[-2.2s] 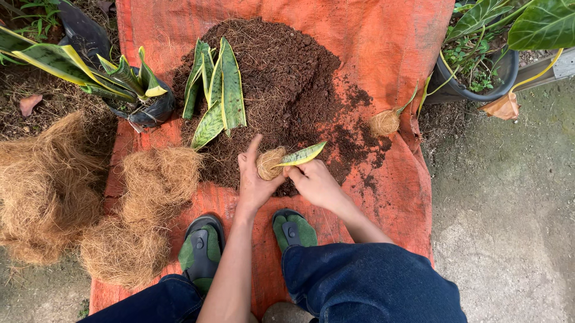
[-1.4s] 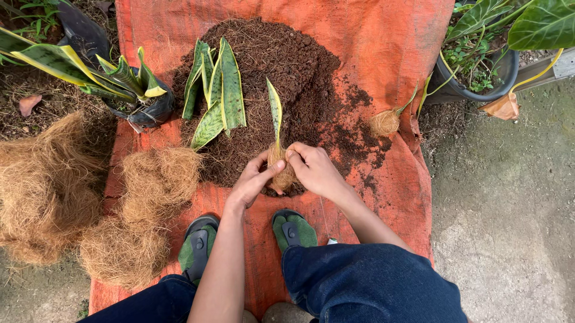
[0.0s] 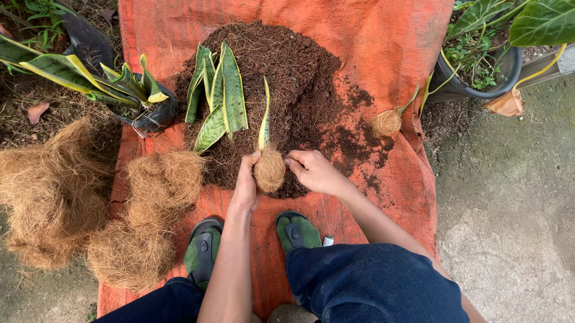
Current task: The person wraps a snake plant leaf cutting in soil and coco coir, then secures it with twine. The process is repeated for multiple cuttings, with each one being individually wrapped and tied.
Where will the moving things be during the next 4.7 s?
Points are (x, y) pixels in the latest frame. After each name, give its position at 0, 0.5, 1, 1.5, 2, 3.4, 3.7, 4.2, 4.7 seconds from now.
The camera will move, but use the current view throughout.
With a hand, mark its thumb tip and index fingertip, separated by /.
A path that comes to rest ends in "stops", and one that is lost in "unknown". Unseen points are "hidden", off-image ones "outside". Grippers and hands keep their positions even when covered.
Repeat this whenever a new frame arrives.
coir-wrapped snake plant cutting: (269, 167) (280, 173) (271, 153) (269, 152) (255, 152) (254, 160) (251, 153) (272, 174) (298, 199)
left hand: (255, 153)/(272, 151) (279, 167)/(282, 153) (264, 146)/(262, 147) (247, 140)/(263, 140) (262, 149)/(261, 143) (258, 164)/(258, 167) (257, 161)/(256, 163) (280, 187)/(281, 167) (305, 215)/(308, 198)
right hand: (289, 161)/(286, 165) (292, 152)/(292, 160) (285, 164)/(285, 167) (284, 169)/(283, 174) (288, 166)/(284, 168) (284, 178)/(293, 181) (291, 171)/(305, 173) (294, 194)/(297, 183) (332, 240)/(321, 219)

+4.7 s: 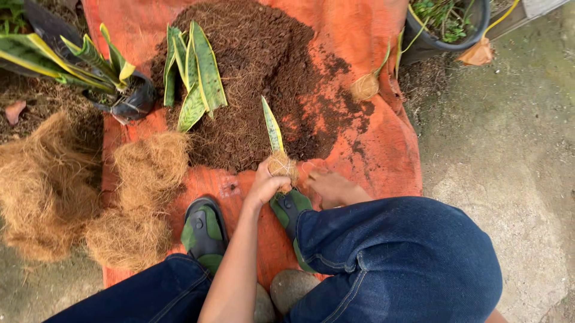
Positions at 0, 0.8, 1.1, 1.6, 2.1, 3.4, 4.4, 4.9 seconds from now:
coir-wrapped snake plant cutting: (280, 165) (294, 160) (290, 157) (274, 131) (248, 120) (225, 124) (223, 124) (230, 123)
small white twine spool: hidden hidden (327, 187) (318, 114) hidden (311, 110) stops
left hand: (289, 180)/(289, 163) (300, 177)/(302, 159) (300, 172)/(300, 156) (285, 145)/(283, 128) (260, 130)/(257, 124) (232, 127)/(228, 130) (231, 127)/(228, 129) (237, 127)/(242, 122)
right hand: (319, 203)/(306, 184) (330, 221)/(327, 208) (323, 191)/(324, 181) (312, 122)/(315, 104) (293, 116)/(296, 111) (298, 84)/(285, 84) (295, 70)/(293, 38) (273, 83)/(271, 65)

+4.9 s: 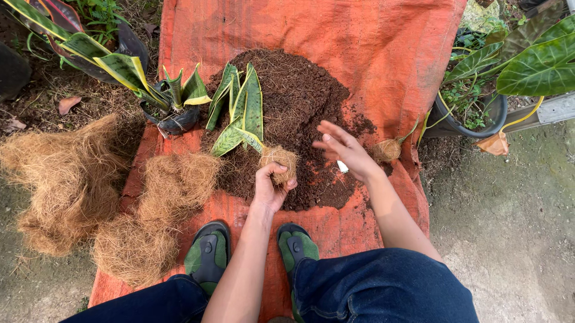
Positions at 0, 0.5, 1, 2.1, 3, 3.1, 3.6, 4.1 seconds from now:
coir-wrapped snake plant cutting: (276, 163) (268, 160) (269, 159) (277, 171) (288, 168) (289, 168) (289, 166) (283, 165)
left hand: (282, 168)/(286, 164) (272, 163)/(277, 159) (268, 159)/(274, 150) (270, 173)/(285, 157) (278, 172)/(284, 164) (280, 171)/(284, 164) (282, 171)/(287, 157) (277, 161)/(284, 146)
right hand: (322, 137)/(321, 121) (290, 184)/(291, 185) (296, 179)/(298, 187) (298, 182)/(303, 182) (295, 177)/(306, 172) (296, 176)/(308, 170) (299, 182)/(294, 167) (302, 184)/(287, 167)

